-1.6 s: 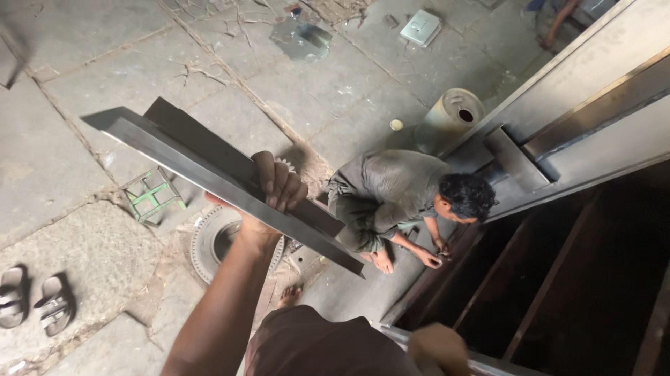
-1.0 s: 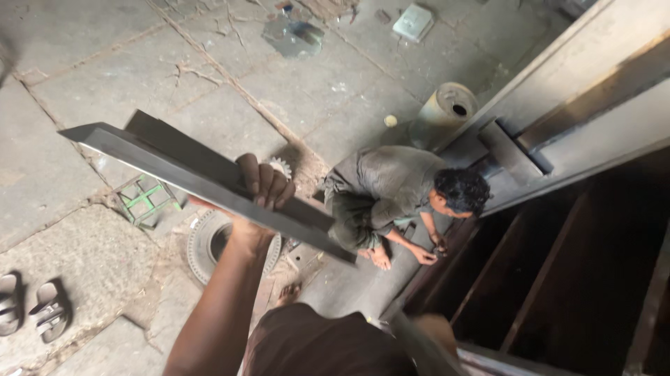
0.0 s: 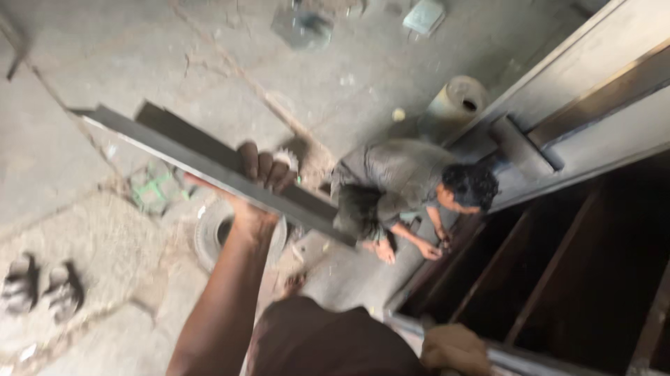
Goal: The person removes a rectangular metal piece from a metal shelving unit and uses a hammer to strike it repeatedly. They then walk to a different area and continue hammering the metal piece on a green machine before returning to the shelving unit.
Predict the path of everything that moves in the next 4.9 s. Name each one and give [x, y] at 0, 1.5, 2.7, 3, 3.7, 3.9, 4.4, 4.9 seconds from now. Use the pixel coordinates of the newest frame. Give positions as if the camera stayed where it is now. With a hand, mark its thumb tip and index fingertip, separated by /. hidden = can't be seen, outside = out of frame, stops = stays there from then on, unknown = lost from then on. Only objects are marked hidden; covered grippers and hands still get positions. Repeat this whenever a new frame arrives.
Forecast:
rectangular folded sheet-metal piece: [218, 171] [258, 165] [289, 185] [277, 182] [233, 210] [195, 229] [30, 292] outside
ball-peen hammer: hidden [404, 309] [380, 305] [376, 300] [350, 276] [333, 264] [240, 195] [175, 199]
left hand: [204, 170]/[253, 174] [230, 179]/[287, 183] [253, 183]/[296, 191] [240, 178]/[285, 190] [197, 219]/[242, 215] [153, 237]/[195, 209] outside/[29, 288] outside
right hand: [437, 363]/[427, 358] [411, 325]/[412, 325] [369, 300]/[380, 281] [362, 286]/[376, 289] [360, 299]/[354, 281] [323, 258]/[318, 255] [230, 174]/[242, 203] [172, 261]/[194, 277]

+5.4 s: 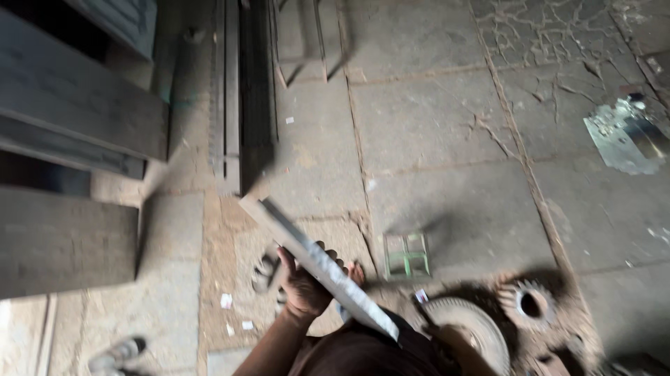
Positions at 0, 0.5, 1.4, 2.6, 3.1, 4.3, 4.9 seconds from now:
rectangular folded sheet-metal piece: [322, 269] [364, 103] outside outside outside outside outside
ball-peen hammer: [440, 332] [456, 205] [471, 58] outside outside outside outside
left hand: [277, 253]/[317, 261] [353, 71]/[362, 105] outside outside outside outside outside
right hand: [418, 317]/[429, 341] [442, 193]/[447, 212] [468, 50]/[478, 63] outside outside outside outside

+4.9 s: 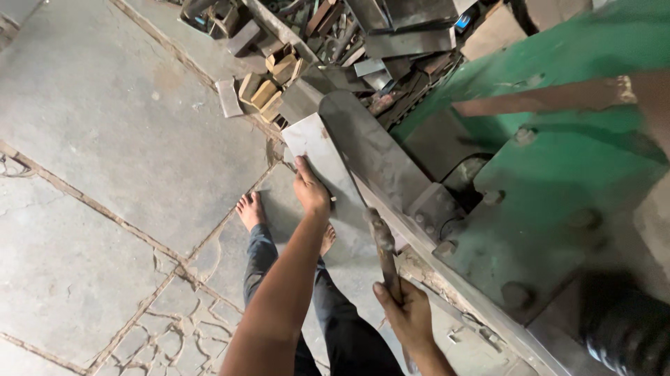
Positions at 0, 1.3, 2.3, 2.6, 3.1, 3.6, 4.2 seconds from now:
rectangular folded sheet-metal piece: [333, 186] [345, 177] [353, 183] [354, 184] [351, 183] stops
ball-peen hammer: [392, 280] [377, 181] [365, 158] [366, 159] [382, 158] [372, 162] [384, 177]
left hand: [297, 156]/[312, 159] [322, 150]/[330, 161] [332, 152]/[332, 168] [331, 153]/[334, 167] [331, 152]/[331, 166] [331, 150]/[328, 162] [328, 150]/[325, 157]
right hand: [376, 287]/[384, 299] [374, 195]/[378, 166] [362, 164]/[365, 139] [366, 173]/[367, 144] [379, 174]/[386, 146] [369, 177]/[374, 148] [381, 188]/[388, 162]

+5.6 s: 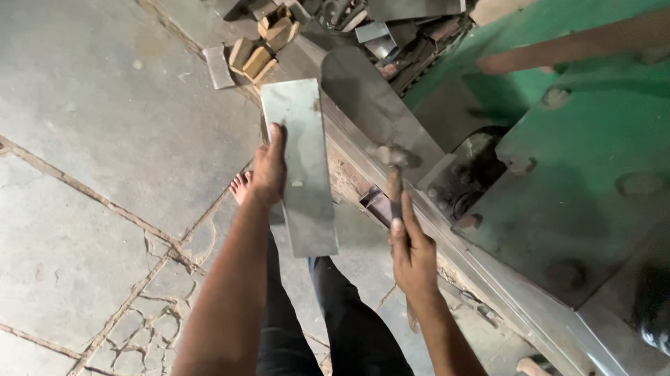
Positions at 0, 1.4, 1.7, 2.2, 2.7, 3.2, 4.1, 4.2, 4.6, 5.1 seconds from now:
rectangular folded sheet-metal piece: [299, 168] [287, 166] [283, 157] [280, 142] [280, 144] [320, 163] [313, 279] [312, 314] outside outside
ball-peen hammer: [399, 221] [373, 170] [360, 135] [375, 133] [386, 147] [404, 236] [401, 263] [387, 307] hidden outside
left hand: [274, 126]/[299, 134] [284, 116]/[281, 148] [287, 106]/[273, 140] [287, 95]/[268, 102] [284, 99]/[268, 117] [284, 123]/[302, 126] [220, 238]/[307, 249] [188, 265]/[301, 271] outside outside/[60, 334]
right hand: [393, 226]/[406, 195] [373, 181]/[380, 150] [359, 145]/[362, 112] [372, 147]/[380, 113] [381, 156]/[396, 126] [402, 228]/[413, 201] [366, 339]/[370, 273] outside/[343, 317] unknown

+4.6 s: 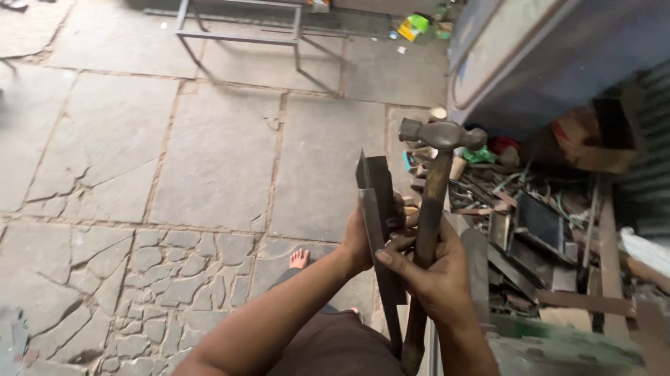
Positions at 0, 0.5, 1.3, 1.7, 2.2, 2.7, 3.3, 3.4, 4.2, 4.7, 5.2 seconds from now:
rectangular folded sheet-metal piece: [383, 249] [377, 243] [427, 277] [422, 282] [422, 294] [422, 299] [426, 295] [424, 294] [352, 252] [286, 200] [191, 139]
ball-peen hammer: [428, 230] [431, 245] outside [433, 340] [458, 279] [460, 279] [466, 268] [473, 273] [435, 244] [320, 170] [168, 72]
left hand: [370, 194]/[397, 202] [376, 192]/[395, 205] [436, 233]/[438, 247] [428, 244]/[423, 255] [425, 252]/[421, 276] [424, 257]/[419, 278] [429, 253]/[424, 270] [428, 252]/[426, 270] [308, 203]/[342, 216] [217, 167]/[264, 165] [119, 112]/[172, 106]
right hand: [386, 254]/[405, 224] [406, 246]/[416, 232] outside [429, 343]/[427, 341] [455, 280]/[470, 270] [459, 277]/[473, 270] [466, 267]/[481, 259] [471, 272]/[489, 264] [427, 246]/[425, 258] [304, 166]/[308, 166] [168, 85]/[156, 45]

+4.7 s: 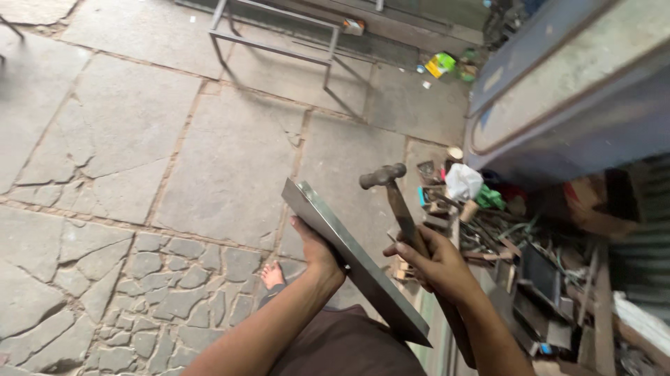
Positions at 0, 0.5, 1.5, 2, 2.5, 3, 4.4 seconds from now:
rectangular folded sheet-metal piece: [356, 261] [274, 190] [107, 54] [67, 44] [80, 62] [55, 32] outside
ball-peen hammer: [417, 251] [303, 147] [215, 25] [208, 15] outside outside [239, 67]
left hand: [292, 219]/[331, 217] [203, 151]/[254, 149] [6, 58]/[48, 68] outside outside/[7, 63] outside/[13, 60] [19, 19]/outside
right hand: [403, 245]/[399, 241] [299, 160]/[292, 115] [196, 17]/[198, 11] [184, 10]/outside outside [149, 6]/outside [245, 43]/[235, 55]

